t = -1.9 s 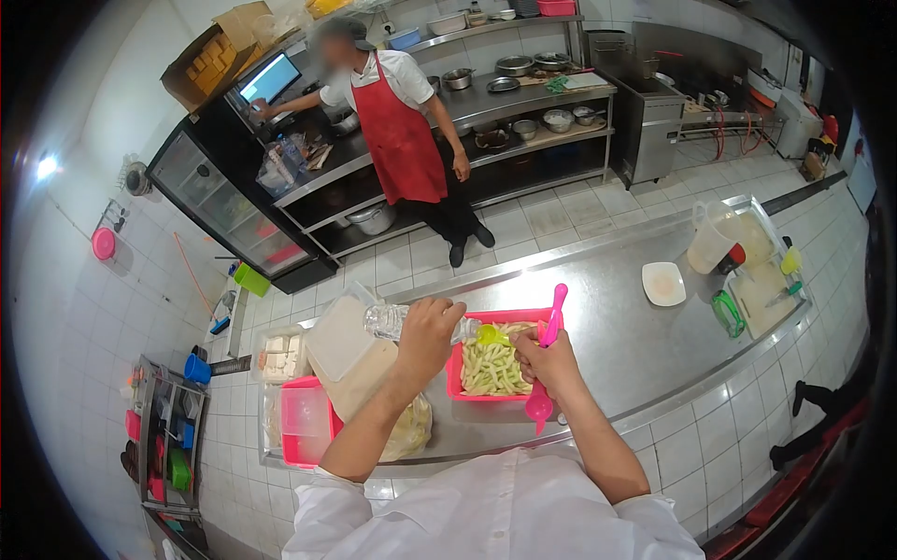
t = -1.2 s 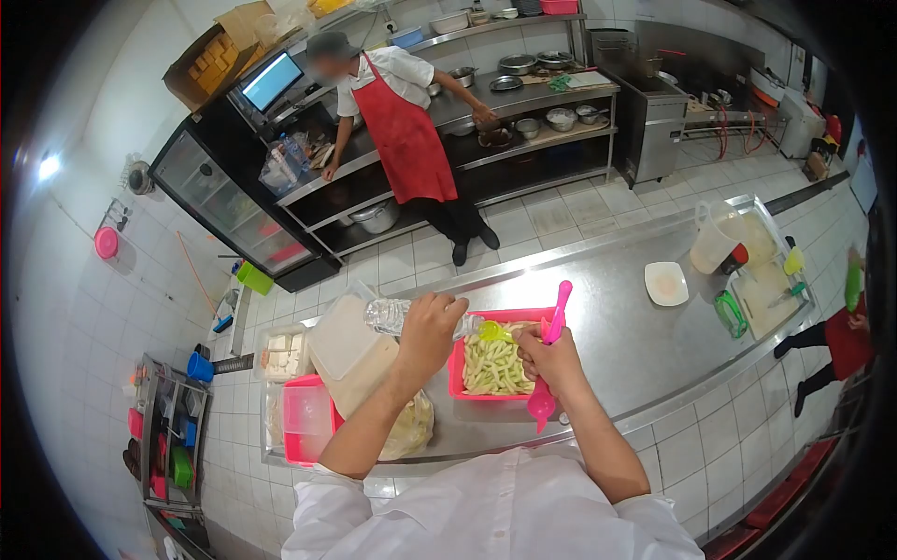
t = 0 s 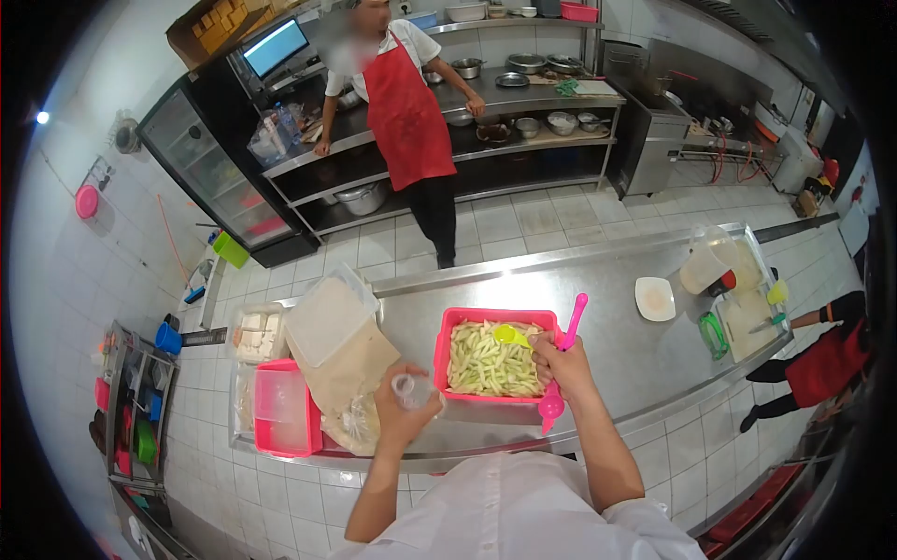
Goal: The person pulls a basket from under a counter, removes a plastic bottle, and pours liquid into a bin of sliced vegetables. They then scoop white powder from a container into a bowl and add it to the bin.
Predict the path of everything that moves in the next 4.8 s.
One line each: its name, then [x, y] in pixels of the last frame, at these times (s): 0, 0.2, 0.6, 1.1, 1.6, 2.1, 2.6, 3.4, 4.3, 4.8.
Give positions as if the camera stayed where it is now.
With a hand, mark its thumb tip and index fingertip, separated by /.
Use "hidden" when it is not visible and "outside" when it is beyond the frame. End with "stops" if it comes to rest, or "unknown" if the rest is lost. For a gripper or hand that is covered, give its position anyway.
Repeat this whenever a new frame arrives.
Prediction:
clear plastic bottle: [415, 392] [426, 433] [431, 446] [433, 437] [434, 437] [435, 437] [435, 436] [437, 434] [432, 433] [470, 432]
pink and green measuring spoon set: [555, 357] [551, 357] [523, 339] [539, 380] [566, 347] [513, 342] [521, 349] [532, 353] [587, 392] [591, 411]
small white bottle cap: [547, 422] [547, 422] [547, 422] [547, 422] [547, 422] [547, 422] [547, 422] [547, 422] [547, 422] [493, 426]
left hand: [440, 393]/[424, 370] [443, 431]/[423, 412] [447, 440]/[428, 426] [452, 433]/[433, 418] [451, 432]/[431, 417] [451, 431]/[431, 416] [451, 433]/[432, 417] [451, 429]/[434, 415] [453, 428]/[436, 412] [483, 436]/[467, 415]
right hand: [533, 334]/[537, 343] [529, 334]/[532, 343] [500, 321]/[505, 331] [518, 364]/[522, 373] [549, 334]/[552, 340] [499, 340]/[504, 341] [522, 343]/[520, 332] [529, 359]/[532, 341] [586, 383]/[606, 372] [501, 432]/[495, 416]

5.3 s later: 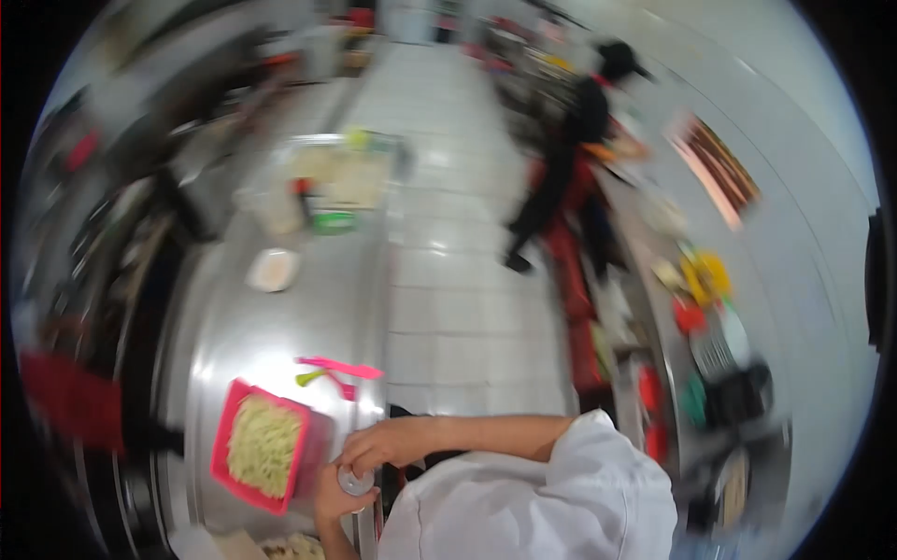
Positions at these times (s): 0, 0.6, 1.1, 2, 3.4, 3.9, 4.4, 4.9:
clear plastic bottle: [355, 479] [503, 433] [604, 406] [618, 350] [601, 357] stops
small white bottle cap: [422, 478] [560, 436] [599, 396] [633, 355] hidden hidden hidden hidden
white basket with clear tubs: hidden [624, 310] [624, 310] [611, 312] [606, 315] [608, 316] [609, 315] [621, 305]
left hand: [377, 483]/[354, 455] [534, 455]/[540, 429] [614, 375]/[608, 362] [604, 345]/[600, 348] [598, 354]/[592, 358] [596, 357]/[592, 361] [597, 354]/[593, 358] [627, 335]/[619, 341]
right hand: [381, 460]/[359, 466] [553, 440]/[558, 440] [617, 400]/[621, 399] [623, 354]/[633, 352] [625, 302]/[629, 302] [632, 317]/[642, 319] [633, 312]/[641, 310] [611, 360]/[609, 349]

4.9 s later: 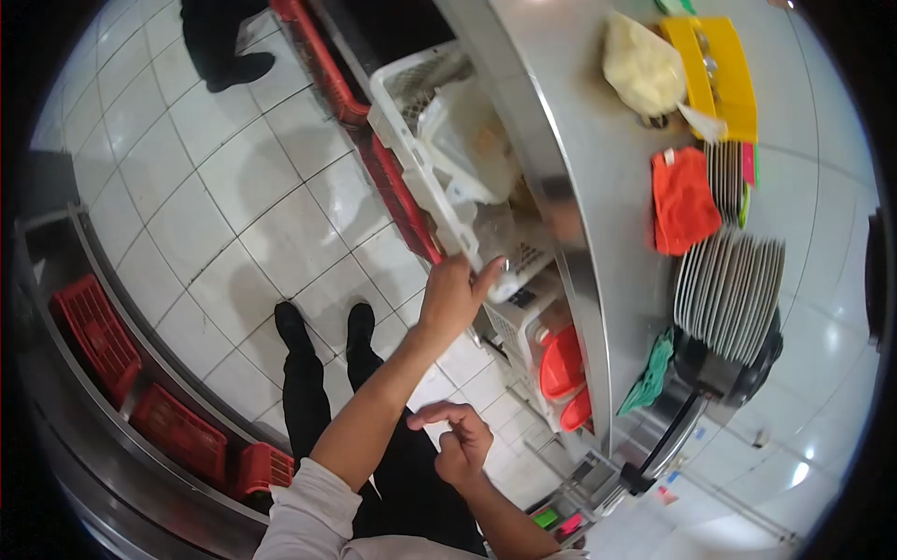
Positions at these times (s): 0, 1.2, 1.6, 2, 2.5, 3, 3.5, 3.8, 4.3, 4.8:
white basket with red-lidded containers: [544, 350] [480, 375] [495, 370] [485, 363] [480, 362] [479, 362] [505, 356] [515, 374] hidden hidden
translucent container of white powder: hidden [536, 349] [536, 349] [525, 356] [545, 391] [540, 416] [585, 494] [609, 478] outside outside
red plastic lid: hidden [556, 363] [556, 363] [545, 366] [550, 446] [563, 470] [618, 532] [644, 502] outside outside
left hand: [493, 262]/[473, 276] [456, 420]/[438, 396] [450, 418]/[432, 404] [436, 415]/[420, 403] [436, 415]/[424, 400] [439, 415]/[426, 398] [508, 363]/[491, 341] [537, 331]/[522, 307] outside/[481, 542] outside
right hand: [448, 427]/[436, 402] [483, 442]/[476, 436] [491, 462]/[484, 457] [557, 363]/[572, 356] [567, 425]/[576, 412] [559, 437]/[549, 428] [611, 488]/[601, 481] [640, 464]/[632, 456] [650, 548]/[634, 545] unknown

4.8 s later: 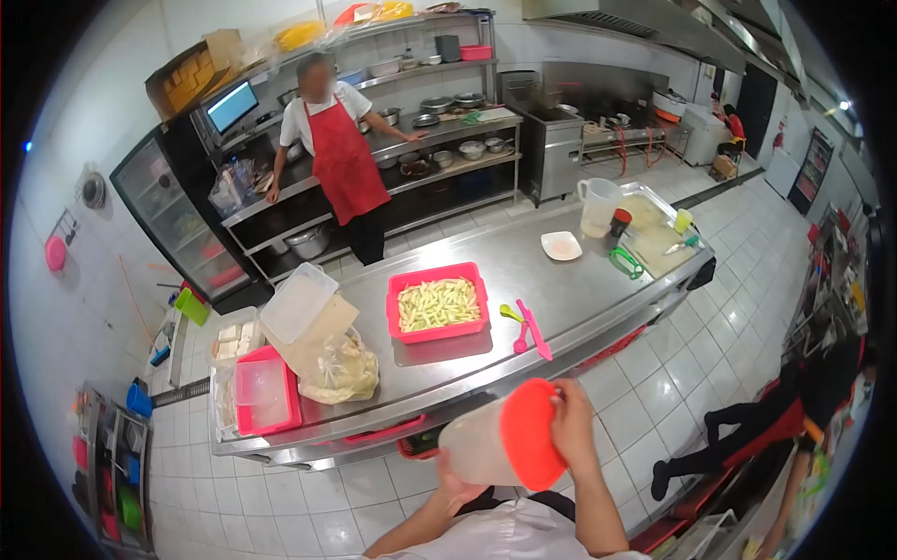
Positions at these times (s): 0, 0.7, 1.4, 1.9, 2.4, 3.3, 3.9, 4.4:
pink and green measuring spoon set: [526, 328] [526, 328] [526, 312] [517, 275] [489, 264] [478, 311] [473, 335] [472, 338]
translucent container of white powder: [491, 445] [465, 382] [426, 376] [416, 331] [389, 338] [423, 336] [413, 332] [412, 328]
red plastic lid: [533, 434] [561, 298] stops
left hand: [442, 444]/[484, 421] [408, 364]/[431, 343] [386, 367]/[404, 341] [353, 329]/[375, 310] [319, 338]/[342, 311] [359, 311]/[384, 305] [352, 315]/[382, 307] [350, 310]/[378, 299]
right hand: [563, 396]/[560, 382] [579, 295]/[586, 291] [517, 302]/[515, 293] [493, 255]/[484, 253] [467, 255]/[454, 247] [411, 320]/[401, 309] [433, 327]/[435, 329] [427, 324]/[425, 326]

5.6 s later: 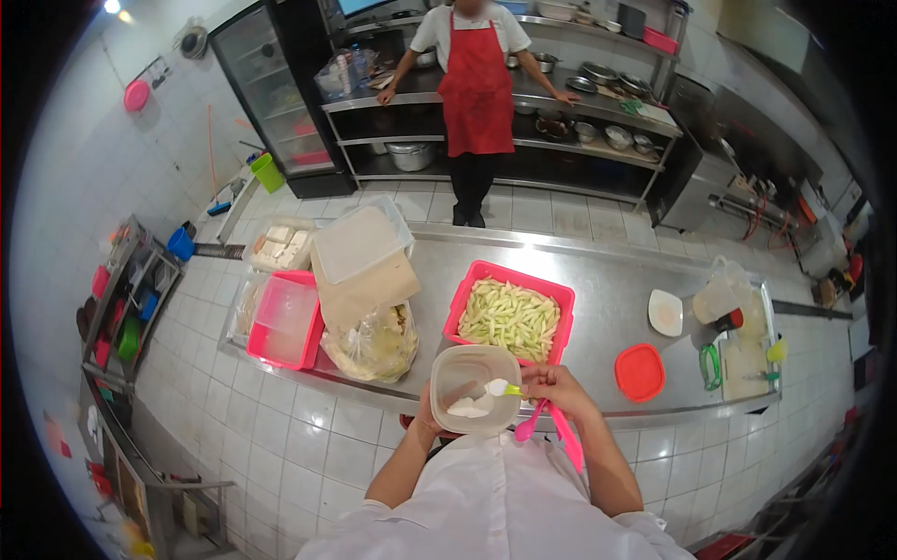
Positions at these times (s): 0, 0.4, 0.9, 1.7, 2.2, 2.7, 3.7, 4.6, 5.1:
pink and green measuring spoon set: [544, 413] [522, 407] [486, 412] [455, 417] [436, 401] hidden hidden hidden hidden
translucent container of white powder: [475, 389] [485, 374] [474, 371] [460, 368] stops
left hand: [452, 385]/[471, 371] [454, 370]/[460, 371] [426, 357]/[435, 366] [424, 373]/[422, 384] [401, 399]/[403, 403] [298, 522]/[316, 515] [121, 511]/[122, 506] unknown
right hand: [524, 387]/[519, 372] [519, 377]/[522, 370] [510, 381]/[519, 377] [462, 373]/[453, 358] [449, 367]/[449, 360] [267, 511]/[253, 500] [185, 469]/[185, 463] unknown

